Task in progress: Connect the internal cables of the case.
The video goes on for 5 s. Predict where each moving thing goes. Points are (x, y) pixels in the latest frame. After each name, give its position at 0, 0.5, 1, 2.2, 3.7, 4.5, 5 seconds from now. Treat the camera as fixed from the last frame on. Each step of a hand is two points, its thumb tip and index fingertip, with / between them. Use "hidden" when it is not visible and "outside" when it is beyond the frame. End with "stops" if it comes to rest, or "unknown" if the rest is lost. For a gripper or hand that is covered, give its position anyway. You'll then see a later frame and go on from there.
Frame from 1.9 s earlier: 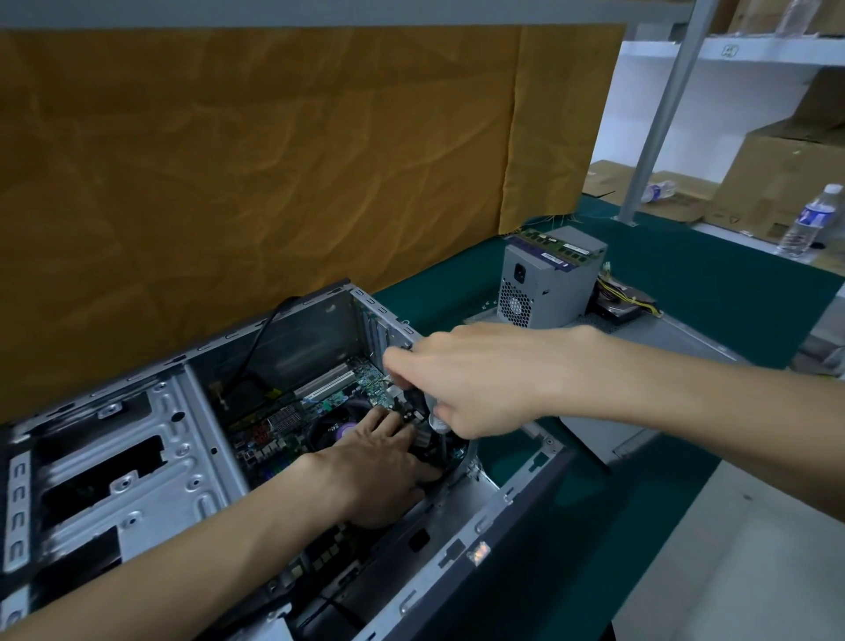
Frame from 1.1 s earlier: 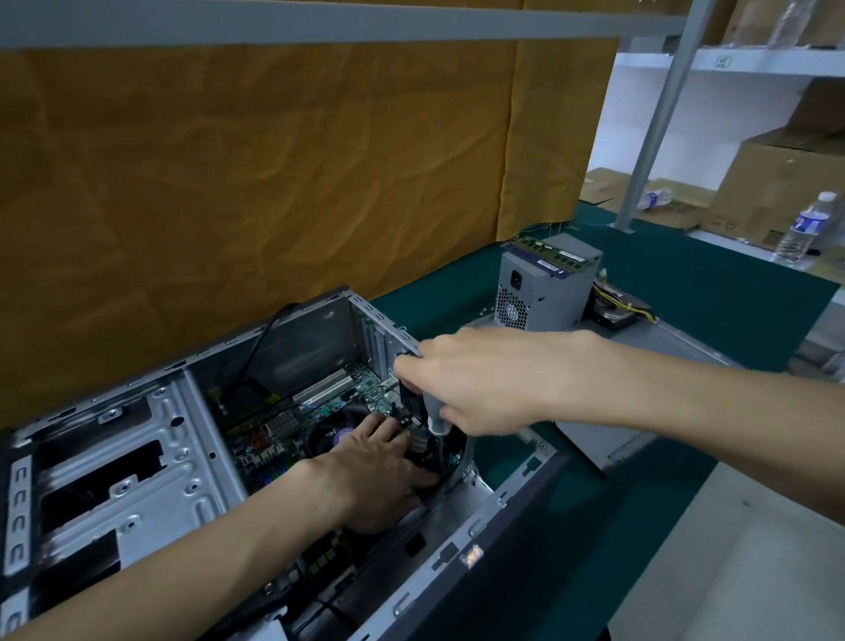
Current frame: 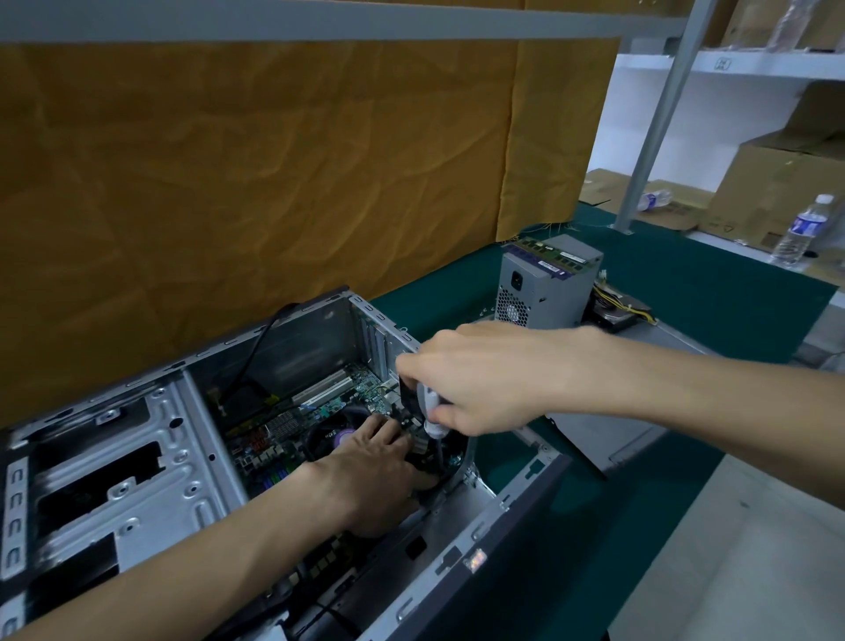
open desktop computer case: (284, 481) (284, 481) (284, 481) (282, 483) (324, 484) (319, 487) (336, 499)
left hand: (426, 491)/(441, 469) (422, 490)/(439, 470) (421, 493)/(439, 472) (396, 380)/(412, 346) (272, 422)/(269, 355) (308, 381)/(352, 336) (140, 447)/(120, 416)
right hand: (428, 404)/(432, 379) (434, 418)/(430, 388) (413, 411)/(460, 387) (507, 342)/(522, 341) (399, 328)/(408, 304) (501, 380)/(491, 363) (461, 360)/(461, 309)

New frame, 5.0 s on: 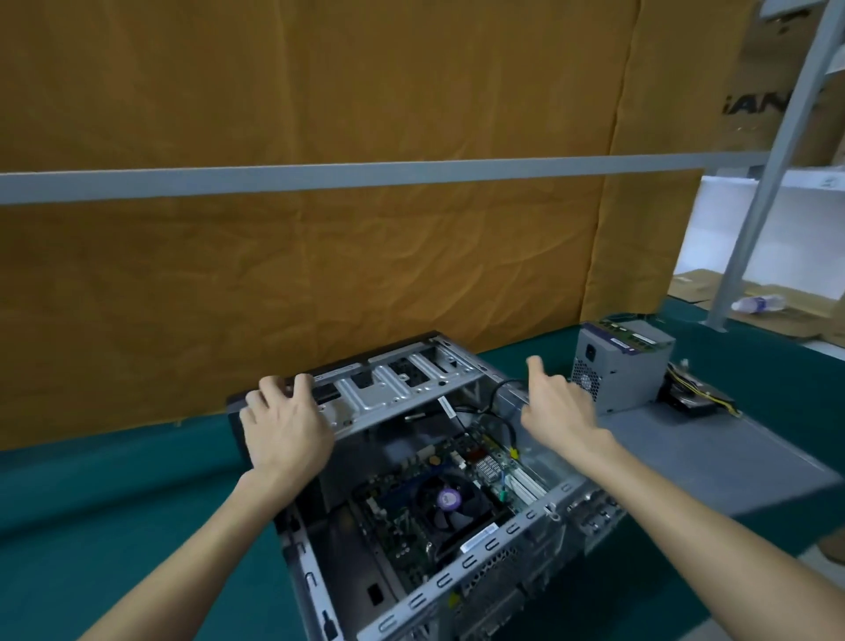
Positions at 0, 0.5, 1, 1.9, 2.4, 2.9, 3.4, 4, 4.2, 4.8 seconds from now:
black cable with white connector: hidden (411, 389) (469, 351) (378, 508) (430, 506) (439, 478) (439, 476) (412, 465) (415, 468) (356, 504)
black SATA cable with orange plug: (504, 385) (504, 385) (504, 385) (504, 385) (504, 385) (571, 393) (486, 428) (496, 485) (493, 483) (533, 430)
black cable with yellow connector: (512, 449) (512, 449) (512, 449) (512, 449) (512, 449) (512, 449) (512, 449) (512, 449) (512, 449) (515, 397)
left hand: (315, 411)/(306, 391) (432, 407)/(452, 393) (480, 345)/(482, 359) (445, 440)/(440, 453) (457, 425)/(464, 434) (467, 412)/(469, 419) (475, 428)/(474, 430) (462, 424)/(469, 423) (461, 421)/(472, 420) (401, 451)/(398, 485)
right hand: (532, 401)/(536, 361) (519, 403)/(528, 386) (510, 396)/(516, 384) (487, 385)/(480, 372) (496, 383)/(506, 367) (519, 419)/(501, 401) (517, 435)/(499, 443) (468, 423)/(476, 435) (472, 415)/(468, 410) (514, 357)/(510, 358)

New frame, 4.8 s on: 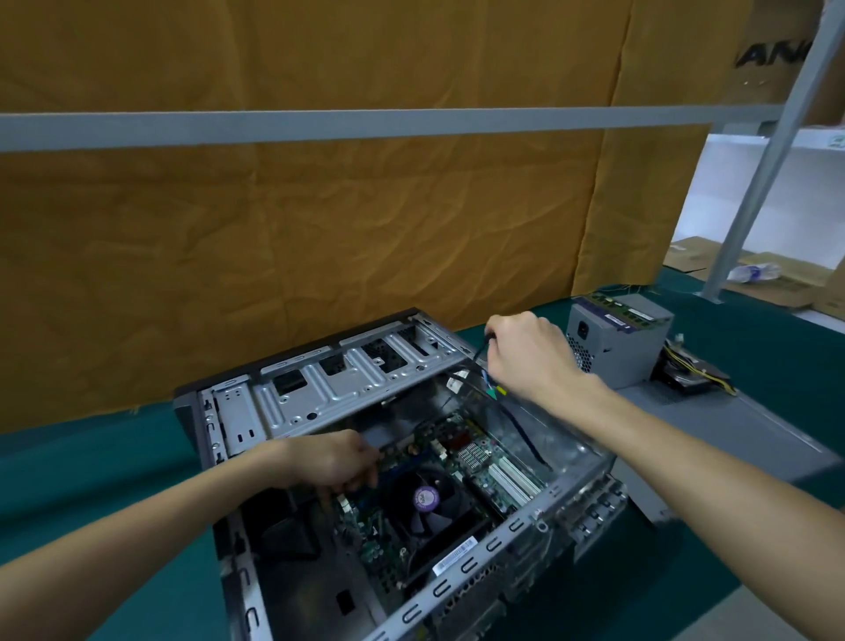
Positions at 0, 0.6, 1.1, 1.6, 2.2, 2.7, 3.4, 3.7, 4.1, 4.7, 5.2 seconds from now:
black cable with white connector: (310, 522) (400, 409) (402, 430) (385, 438) (384, 443) hidden hidden hidden hidden hidden hidden
black SATA cable with orange plug: (519, 430) (484, 353) (473, 484) stops
tagged cable with black connector: (465, 374) (468, 367) (466, 404) (462, 410) (462, 397) (470, 406) (470, 384) (468, 380) (474, 373) stops
black cable with yellow connector: (499, 390) (498, 446) stops
left hand: (375, 444)/(372, 481) (388, 433)/(384, 416) (376, 445)/(380, 441) (344, 478)/(350, 472) (350, 485)/(351, 477) (450, 413)/(460, 384) (465, 398)/(462, 409) (469, 401)/(468, 400) (479, 366)/(497, 376) (478, 370)/(483, 381) (476, 367)/(484, 378)
right hand: (500, 339)/(495, 339) (503, 334)/(502, 343) (479, 383)/(479, 379) (467, 389)/(479, 385) (470, 367)/(477, 366) (486, 385)/(484, 382) (486, 377)/(480, 366) (487, 377)/(481, 361) (477, 378)/(471, 364) (491, 375)/(480, 368) (486, 372)/(479, 368)

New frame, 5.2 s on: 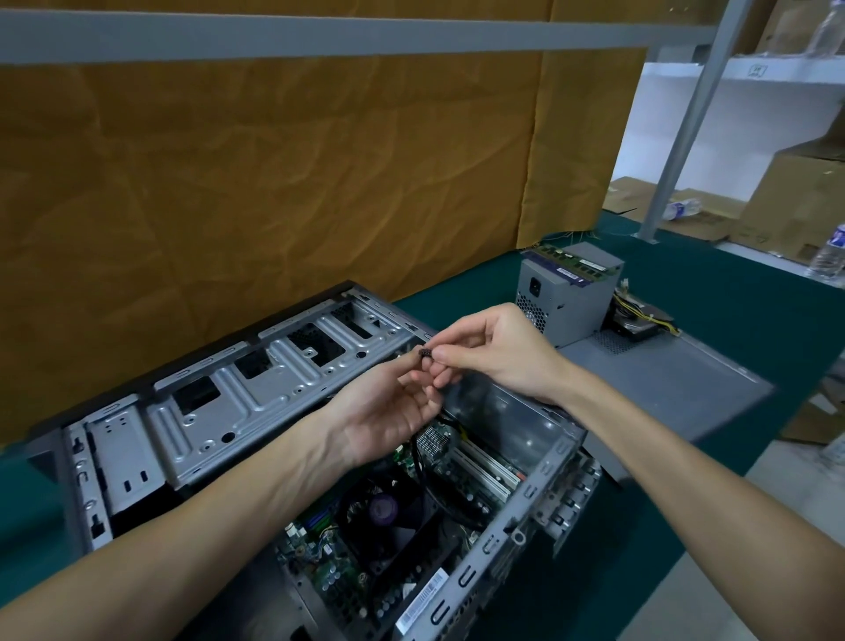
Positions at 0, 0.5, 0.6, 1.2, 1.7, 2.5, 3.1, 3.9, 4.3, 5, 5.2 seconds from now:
open desktop computer case: (330, 476) (330, 476) (330, 476) (330, 476) (336, 452) stops
tagged cable with black connector: (425, 354) (431, 365) (424, 371) (411, 377) (412, 383) stops
left hand: (426, 349)/(435, 362) (428, 370)/(430, 360) (430, 375)/(426, 368) (418, 370)/(407, 366) (419, 386)/(410, 381) (418, 385)/(413, 388) (422, 385)/(417, 389) (417, 385)/(414, 386) stops
right hand: (437, 354)/(429, 349) (459, 338)/(449, 337) (462, 337)/(453, 330) (453, 350)/(451, 338) (399, 322)/(417, 337) (406, 324)/(427, 345) stops

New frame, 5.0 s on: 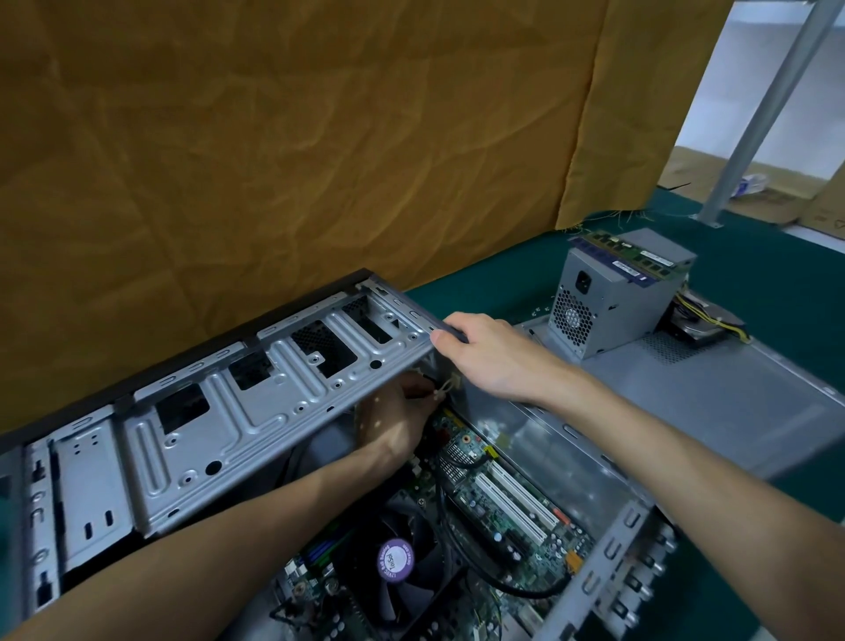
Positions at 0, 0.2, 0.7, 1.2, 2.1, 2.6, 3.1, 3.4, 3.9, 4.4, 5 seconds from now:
left hand: (441, 389)/(438, 387) (442, 389)/(437, 390) (447, 399)/(442, 397) (446, 399)/(441, 389) (444, 401)/(439, 388) (442, 399)/(439, 385) (438, 400)/(441, 400) (419, 408)/(432, 412) (420, 428)/(443, 392) (423, 422)/(446, 387) (419, 422)/(445, 395)

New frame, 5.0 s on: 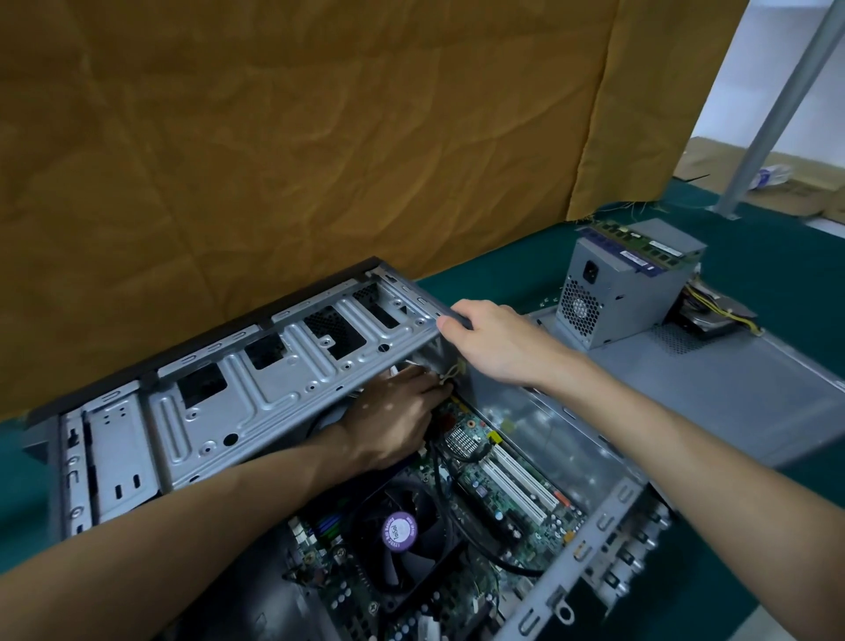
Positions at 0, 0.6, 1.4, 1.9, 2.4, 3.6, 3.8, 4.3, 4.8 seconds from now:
black cable with yellow connector: (494, 437) (494, 437) (494, 437) (494, 437) (494, 437) (453, 355) (458, 355) (461, 345) (463, 344)
left hand: (426, 406)/(451, 381) (418, 405)/(449, 379) (424, 409)/(453, 376) (420, 413)/(452, 378) (425, 406)/(460, 374) (438, 368)/(466, 373) (443, 371)/(470, 376) (456, 343)/(464, 363) (460, 341)/(472, 358)
right hand: (438, 314)/(465, 340) (435, 320)/(463, 341) (440, 319)/(467, 340) (440, 318)/(466, 342) (440, 317)/(467, 341) (457, 311)/(451, 320) (446, 365)/(448, 357) (466, 333)/(447, 344) (472, 340)/(457, 341)

